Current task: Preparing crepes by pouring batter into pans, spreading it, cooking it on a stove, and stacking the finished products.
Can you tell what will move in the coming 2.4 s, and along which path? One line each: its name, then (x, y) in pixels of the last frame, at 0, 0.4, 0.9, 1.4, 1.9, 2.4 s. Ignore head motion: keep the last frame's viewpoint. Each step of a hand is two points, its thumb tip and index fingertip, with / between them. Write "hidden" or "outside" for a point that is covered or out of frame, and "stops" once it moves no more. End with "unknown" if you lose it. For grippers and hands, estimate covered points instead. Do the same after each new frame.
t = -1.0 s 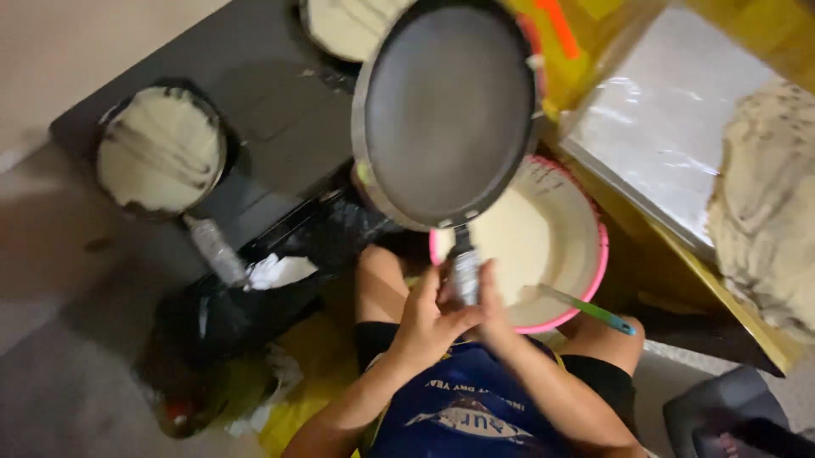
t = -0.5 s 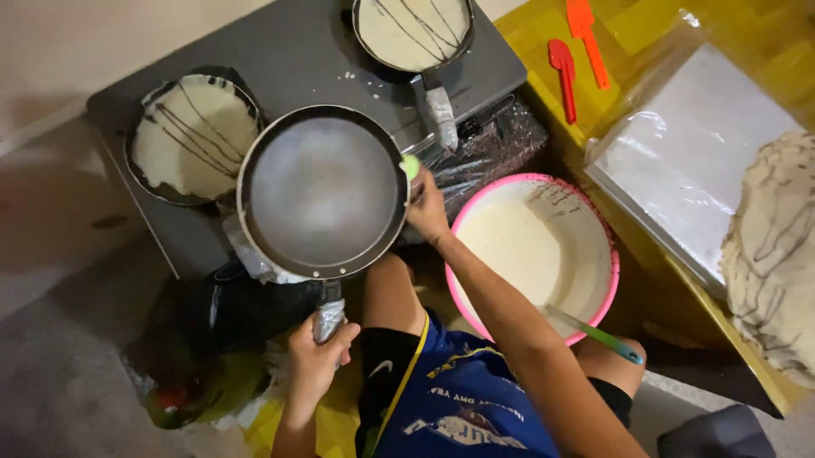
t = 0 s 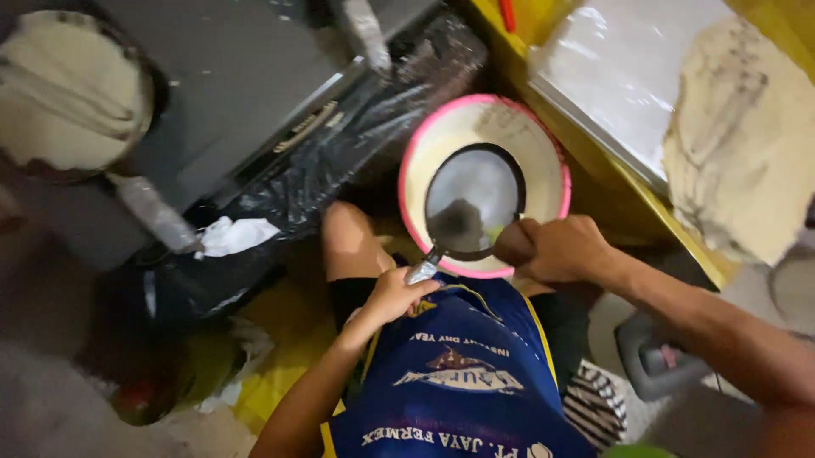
empty dark frying pan with foil-wrapped handle: (472, 205) (509, 218) (343, 137) (289, 145) (467, 186) (472, 165)
chocolate sauce squeeze bottle with green cap: (517, 243) (583, 250) (483, 142) (411, 135) (344, 130) (344, 130)
ladle with green handle: (548, 255) (548, 255) (548, 255) (548, 255) (561, 224) (579, 225)
left hand: (435, 288)/(421, 290) (464, 293)/(452, 291) (361, 264)/(355, 271) (354, 291)/(344, 280) (435, 257)/(412, 271) (431, 220)/(410, 235)
right hand: (518, 270)/(529, 224) (560, 265)/(582, 234) (458, 155)/(494, 114) (439, 195)/(452, 171) (586, 250)/(581, 251) (607, 270)/(613, 246)

